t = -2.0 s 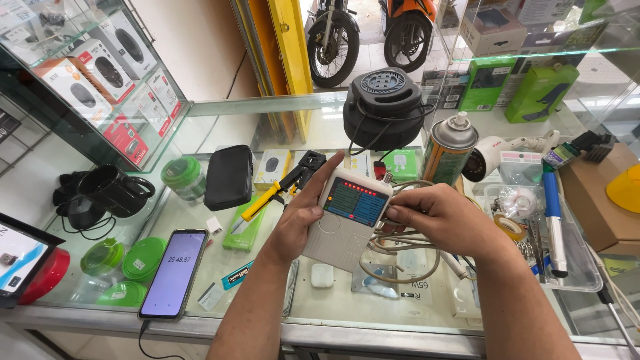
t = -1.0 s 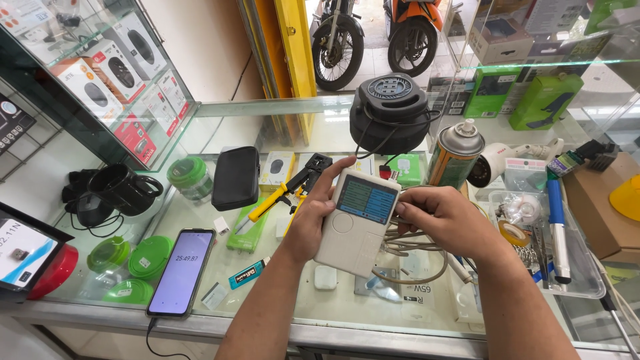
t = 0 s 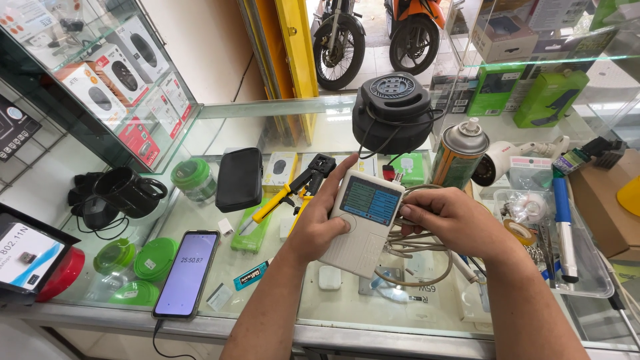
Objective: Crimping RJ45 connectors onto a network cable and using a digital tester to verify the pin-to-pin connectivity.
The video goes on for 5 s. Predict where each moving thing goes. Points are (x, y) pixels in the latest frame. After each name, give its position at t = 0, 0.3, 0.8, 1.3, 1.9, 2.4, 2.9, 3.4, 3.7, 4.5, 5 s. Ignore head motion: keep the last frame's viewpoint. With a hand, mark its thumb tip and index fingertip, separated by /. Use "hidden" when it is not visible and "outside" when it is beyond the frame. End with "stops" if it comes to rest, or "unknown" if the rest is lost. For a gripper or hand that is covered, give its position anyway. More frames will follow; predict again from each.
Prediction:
white network cable tester: (361, 224) (360, 223) (359, 223) (361, 224) (349, 222) (349, 223) (353, 222) (348, 221) (352, 223) stops
beige coiled network cable: (414, 248) (413, 248) (415, 247) (418, 247) (419, 248) (423, 250) (422, 252) (422, 253) (420, 253) (413, 248) (414, 209)
left hand: (342, 230)/(349, 157) (342, 225)/(350, 156) (344, 218)/(349, 157) (345, 214)/(349, 157) (330, 201)/(341, 152) (329, 204)/(341, 154) (333, 207)/(342, 155) (329, 205)/(336, 152) (331, 208)/(337, 153) (336, 234)/(341, 177) (338, 223)/(350, 183)
right hand: (400, 209)/(391, 220) (401, 211)/(391, 220) (398, 209)/(391, 214) (399, 209)/(395, 214) (402, 210)/(399, 216) (404, 213)/(397, 220) (405, 216)/(398, 224) (399, 215)/(394, 229) (398, 215)/(392, 230) (381, 232)/(399, 234) (361, 243)/(373, 222)

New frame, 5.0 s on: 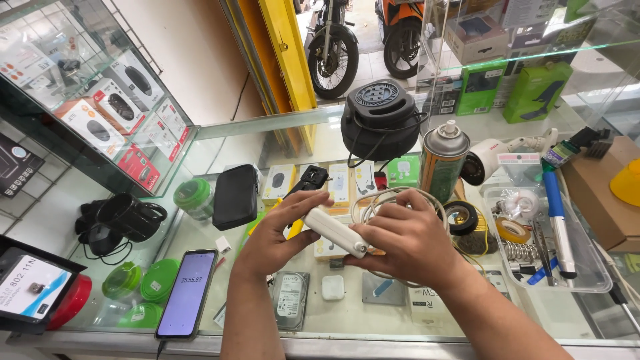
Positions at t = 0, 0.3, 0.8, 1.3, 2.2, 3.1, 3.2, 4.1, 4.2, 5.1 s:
white network cable tester: (335, 232) (347, 229) (395, 216) (486, 188) (386, 188) (348, 225) (347, 225) (330, 213) stops
beige coiled network cable: (392, 215) (390, 251) (370, 219) (384, 223) (419, 239) (391, 247) (392, 248) (367, 220) (366, 219) (383, 204)
left hand: (321, 234)/(328, 194) (334, 262)/(342, 217) (350, 283)/(366, 210) (371, 304)/(408, 273) (338, 238)/(347, 189) (336, 219)/(341, 186) (332, 226)/(338, 186) (315, 216)/(310, 162) stops
right hand: (343, 253)/(353, 230) (379, 238)/(370, 218) (427, 182)/(405, 170) (455, 161)/(442, 168) (449, 171)/(440, 153) (377, 198)/(376, 192) (375, 200)/(374, 189) (356, 228)/(366, 232) (354, 227)/(365, 231) (361, 238)/(366, 232)

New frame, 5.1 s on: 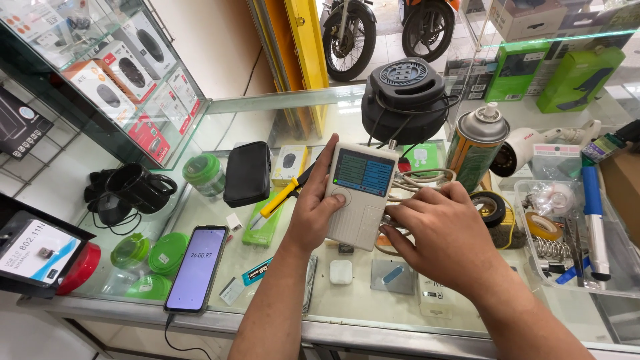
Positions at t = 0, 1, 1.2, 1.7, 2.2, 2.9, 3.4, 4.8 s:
white network cable tester: (358, 196) (344, 192) (339, 191) (363, 204) (373, 209) stops
beige coiled network cable: (412, 190) (412, 208) (412, 208) (417, 230) (424, 233) (424, 232) (425, 223) (416, 227)
left hand: (340, 199)/(333, 136) (323, 194)/(318, 136) (317, 189)/(313, 132) (344, 206)/(341, 140) (352, 210)/(350, 150) (355, 212)/(354, 154) (354, 209)/(350, 147) (347, 195)/(355, 157)
right hand: (386, 225)/(391, 218) (435, 171)/(430, 162) (444, 159)/(428, 164) (404, 206)/(403, 186) (416, 208)/(412, 199) (422, 202)/(413, 205) (418, 191)/(412, 189) (427, 197)/(422, 195)

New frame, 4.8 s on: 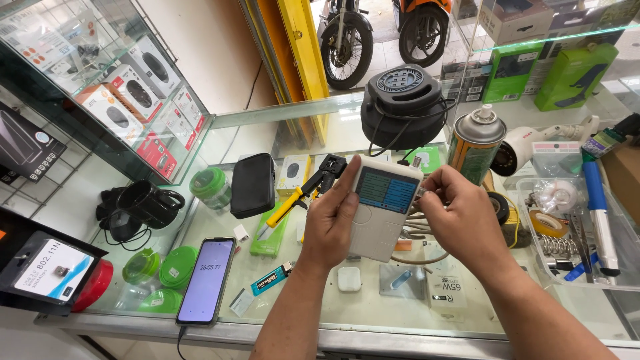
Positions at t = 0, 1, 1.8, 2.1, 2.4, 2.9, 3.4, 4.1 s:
white network cable tester: (378, 210) (375, 208) (374, 213) (373, 212) (364, 201) (358, 201) (360, 201) (355, 200)
beige coiled network cable: (418, 228) (423, 225) (420, 230) (420, 229) (410, 207) (415, 186) (418, 186) (413, 188)
left hand: (348, 200)/(354, 162) (347, 193)/(351, 159) (340, 206)/(351, 167) (344, 204)/(352, 160) (339, 191)/(337, 150) (335, 201)/(323, 156) (340, 201)/(329, 154) (332, 190)/(325, 147)
right hand: (427, 198)/(422, 196) (416, 195)/(413, 197) (417, 204)/(415, 207) (416, 203)/(413, 203) (396, 222)/(398, 217) (392, 228)/(393, 232) stops

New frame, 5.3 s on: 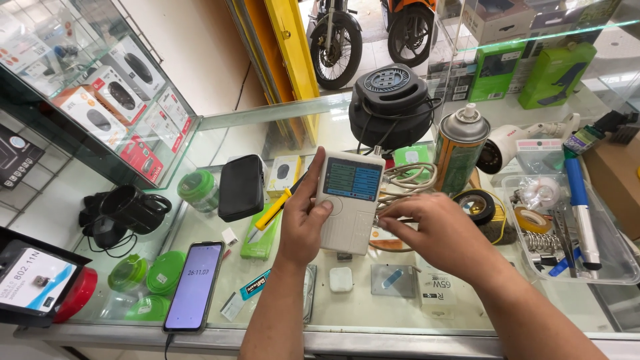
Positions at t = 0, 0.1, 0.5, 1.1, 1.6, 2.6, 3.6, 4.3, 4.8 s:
white network cable tester: (347, 202) (348, 202) (350, 205) (351, 208) (350, 208) (352, 211) (360, 208) stops
beige coiled network cable: (404, 188) (401, 195) (400, 212) (401, 216) (400, 215) (405, 226) stops
left hand: (326, 206)/(320, 152) (329, 210)/(320, 153) (332, 216)/(326, 158) (333, 216)/(329, 158) (330, 216)/(326, 160) (329, 201)/(327, 157) (342, 219)/(329, 156) (343, 211)/(330, 157) (344, 214)/(330, 158)
right hand: (382, 222)/(381, 224) (394, 206)/(394, 213) (406, 193)/(402, 189) (407, 192)/(402, 192) (406, 192)/(403, 196) (402, 192)/(397, 189) (407, 188)/(402, 182) (404, 193)/(402, 187) (407, 193)/(402, 187)

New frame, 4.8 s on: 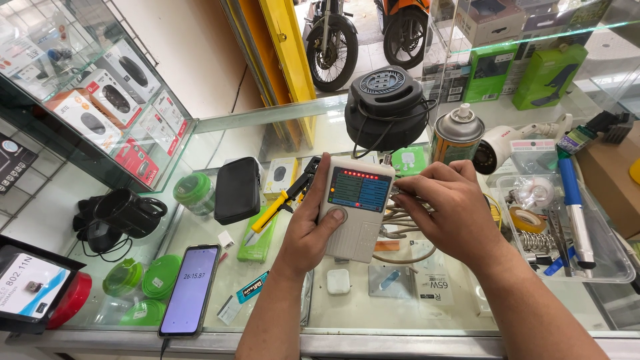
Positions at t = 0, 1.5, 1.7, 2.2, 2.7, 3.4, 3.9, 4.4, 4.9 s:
left hand: (339, 214)/(324, 159) (341, 226)/(324, 159) (340, 226)/(322, 159) (341, 227)/(324, 160) (340, 227)/(323, 160) (340, 227)/(322, 159) (338, 228)/(322, 160) (340, 228)/(324, 160) (333, 224)/(322, 159)

